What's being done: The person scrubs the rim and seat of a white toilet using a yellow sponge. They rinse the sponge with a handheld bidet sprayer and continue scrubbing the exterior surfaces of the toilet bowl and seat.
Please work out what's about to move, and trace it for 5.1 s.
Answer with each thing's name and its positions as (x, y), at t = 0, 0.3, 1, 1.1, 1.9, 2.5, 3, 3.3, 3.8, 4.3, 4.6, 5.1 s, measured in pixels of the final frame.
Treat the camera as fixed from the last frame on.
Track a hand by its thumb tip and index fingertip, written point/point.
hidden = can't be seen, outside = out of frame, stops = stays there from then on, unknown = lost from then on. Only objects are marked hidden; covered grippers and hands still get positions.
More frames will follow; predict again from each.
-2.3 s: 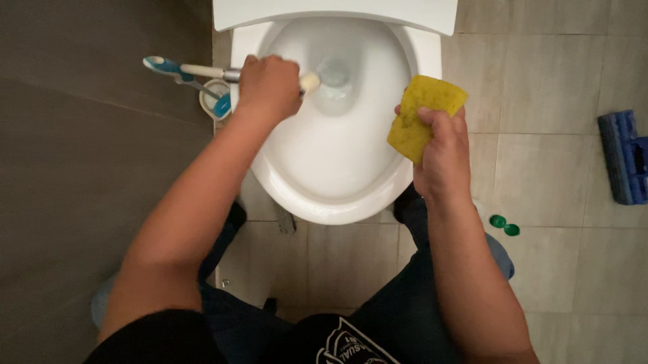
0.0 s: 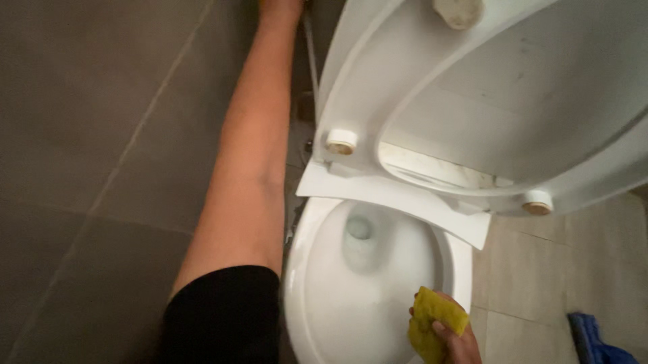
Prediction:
yellow sponge: (435, 322) (447, 318) (316, 189) (320, 178) outside (454, 263) (295, 354) outside (295, 183) (284, 306) outside (336, 255)
right hand: (437, 323)/(432, 292) (456, 318)/(442, 295) (305, 199)/(328, 190) (308, 178)/(337, 170) (424, 357)/(446, 355) (447, 264)/(475, 265) (314, 353)/(302, 340) outside/(286, 358) (470, 361)/(446, 330) outside/(505, 355) outside/(526, 362) outside

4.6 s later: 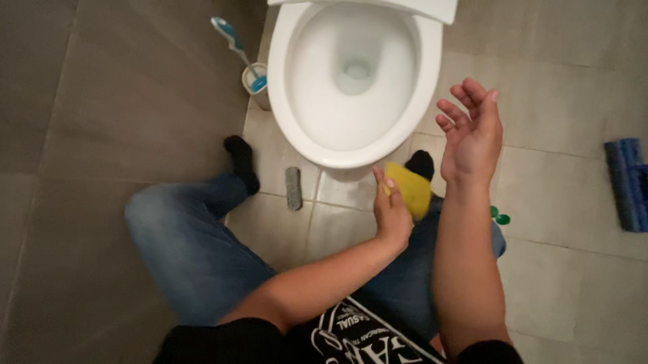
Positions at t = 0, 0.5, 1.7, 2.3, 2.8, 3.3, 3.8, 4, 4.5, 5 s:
yellow sponge: (407, 189) (324, 77) hidden (409, 119) (435, 72) (356, 184) (293, 185) (389, 156) (459, 117) (357, 190)
left hand: (381, 176)/(369, 165) (323, 42)/(331, 58) unknown
right hand: (497, 95)/(468, 84) (511, 102)/(480, 90) (505, 95)/(469, 88) (418, 121)/(418, 109) (439, 90)/(430, 65) (387, 186)/(386, 177) (320, 198)/(312, 172) (412, 171)/(408, 168) (451, 126)/(454, 115) (376, 188)/(368, 185)

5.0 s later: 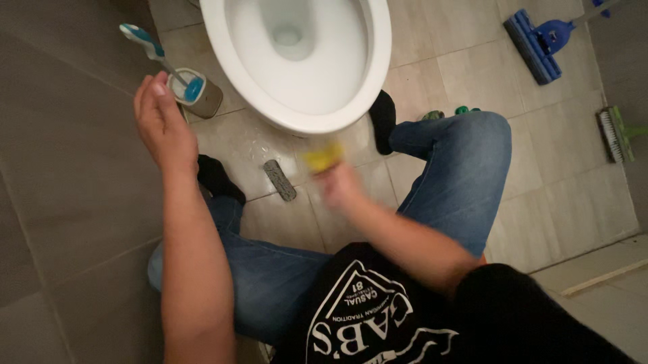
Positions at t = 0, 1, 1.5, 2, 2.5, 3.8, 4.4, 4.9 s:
yellow sponge: (323, 159) (205, 140) (253, 135) (207, 121) (233, 44) (405, 37) (333, 78) (243, 41)
left hand: (158, 84)/(167, 73) (198, 127)/(206, 125) (265, 130)/(240, 131) (227, 123)/(215, 114) (237, 61)/(226, 28) (231, 100)/(206, 89) (212, 101)/(194, 91) (209, 95)/(192, 86)
right hand: (340, 149)/(331, 149) (361, 87)/(356, 80) (457, 1)/outside (457, 24)/(437, 21) (429, 23)/(410, 22) (400, 47)/(400, 35) (340, 95)/(339, 68) (255, 68)/(231, 48)

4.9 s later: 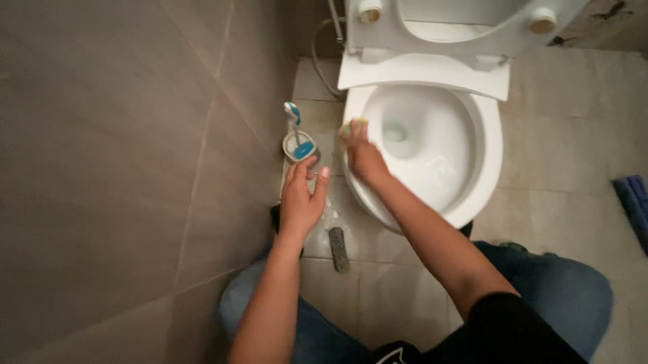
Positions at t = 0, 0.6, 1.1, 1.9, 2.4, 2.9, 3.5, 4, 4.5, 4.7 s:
yellow sponge: (353, 130) (468, 208) (339, 133) (415, 207) (456, 146) (437, 207) (420, 221) (367, 196) (350, 179) (375, 209)
left hand: (325, 171)/(312, 158) (374, 186)/(362, 165) (339, 141)/(339, 138) (412, 201)/(403, 187) (370, 183)/(350, 159) (369, 177)/(353, 153) (316, 173)/(297, 154) (304, 171)/(284, 152) (268, 169)/(265, 169) (289, 177)/(287, 178)
right hand: (355, 152)/(342, 132) (469, 217)/(459, 198) (461, 190)/(463, 175) (432, 215)/(423, 197) (452, 155)/(468, 131) (439, 212)/(448, 190) (413, 235)/(410, 206) (379, 220)/(359, 195) (353, 200)/(340, 174) (386, 225)/(368, 198)

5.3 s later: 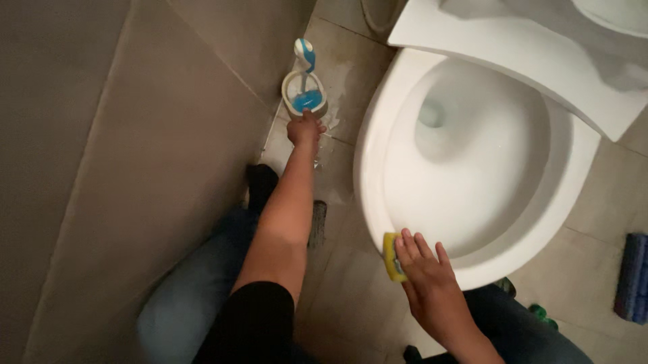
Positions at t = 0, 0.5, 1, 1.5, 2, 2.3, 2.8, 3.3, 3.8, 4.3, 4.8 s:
yellow sponge: (398, 256) (399, 253) (399, 254) (402, 247) (370, 203) (387, 235) (399, 64) (464, 232) (469, 254) (481, 204) (501, 156)
left hand: (307, 109)/(315, 119) (306, 106)/(308, 116) (294, 95)/(298, 105) (288, 86)/(287, 101) (343, 171)/(334, 150) (372, 197)/(359, 162) (334, 157)/(320, 121) (360, 194)/(339, 154) (477, 296)/(469, 252) (486, 220)/(465, 199) (509, 173)/(480, 163)
right hand: (404, 280)/(397, 238) (404, 280)/(398, 236) (407, 281)/(400, 238) (407, 268)/(403, 236) (371, 223)/(375, 202) (390, 249)/(382, 225) (384, 90)/(413, 62) (461, 243)/(475, 223) (432, 265)/(451, 239) (515, 237)/(525, 225) (558, 244)/(545, 226)

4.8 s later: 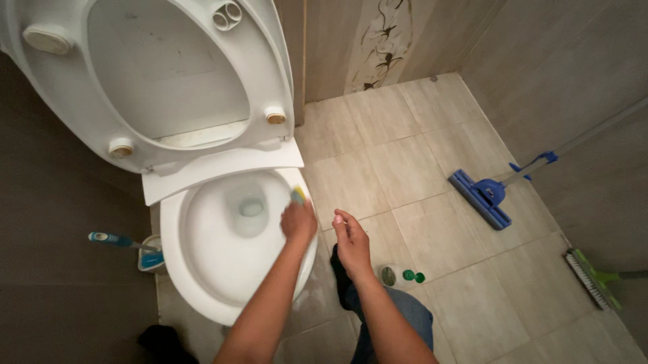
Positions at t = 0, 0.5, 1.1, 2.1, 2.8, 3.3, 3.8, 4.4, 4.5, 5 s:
yellow sponge: (298, 196) (286, 180) (293, 188) (266, 294) (252, 293) (202, 203) (306, 277) (332, 242) (335, 220) (328, 164)
left hand: (308, 201)/(297, 208) (296, 180)/(294, 187) (299, 194)/(283, 187) (154, 310)/(152, 295) (133, 309)/(132, 296) (143, 303)/(142, 290) (159, 305)/(155, 291) (167, 296)/(163, 282) (165, 297)/(161, 282) (158, 301)/(155, 286)
right hand: (336, 219)/(335, 214) (348, 217)/(339, 213) (357, 211)/(346, 207) (258, 313)/(261, 282) (251, 308)/(249, 277) (198, 223)/(204, 196) (312, 285)/(300, 258) (324, 249)/(346, 226) (325, 227)/(349, 205) (327, 176)/(336, 150)

